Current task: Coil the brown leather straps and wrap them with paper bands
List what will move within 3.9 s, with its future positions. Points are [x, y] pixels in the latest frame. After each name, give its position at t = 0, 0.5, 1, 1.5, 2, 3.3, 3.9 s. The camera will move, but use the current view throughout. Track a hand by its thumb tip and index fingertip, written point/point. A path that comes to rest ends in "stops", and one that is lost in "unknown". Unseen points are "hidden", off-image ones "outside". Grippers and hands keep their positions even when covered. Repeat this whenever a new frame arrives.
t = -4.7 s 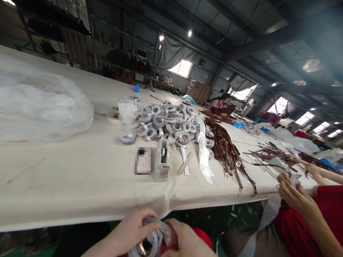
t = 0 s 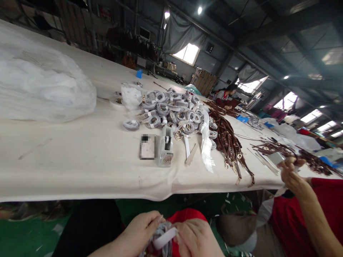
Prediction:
coiled strap in translucent sleeve: [162, 240] [175, 247] [172, 243] [172, 243] [168, 250] [158, 245] [155, 249]
white paper band: [165, 238] [172, 227] [168, 225] [166, 224] [168, 226] [159, 232] [152, 243]
right hand: [179, 234]/[174, 240] [180, 213]/[175, 225] [169, 216]/[172, 229] [170, 211]/[168, 225] [166, 231]/[162, 237] [160, 237]/[154, 230] [152, 249]/[147, 233]

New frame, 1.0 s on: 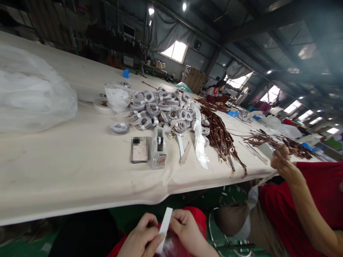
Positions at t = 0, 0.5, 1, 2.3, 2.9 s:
coiled strap in translucent sleeve: [169, 247] [169, 247] [166, 255] [156, 251] [153, 255]
white paper band: [165, 228] [163, 228] [165, 230] [156, 237] [149, 250]
left hand: [163, 231]/[159, 248] [163, 231]/[153, 251] [163, 238]/[157, 235] [156, 234]/[163, 230] [155, 232]/[159, 236]
right hand: [164, 219]/[169, 232] [166, 214]/[165, 229] [163, 235]/[159, 242] [158, 242]/[151, 236] [150, 255]/[144, 240]

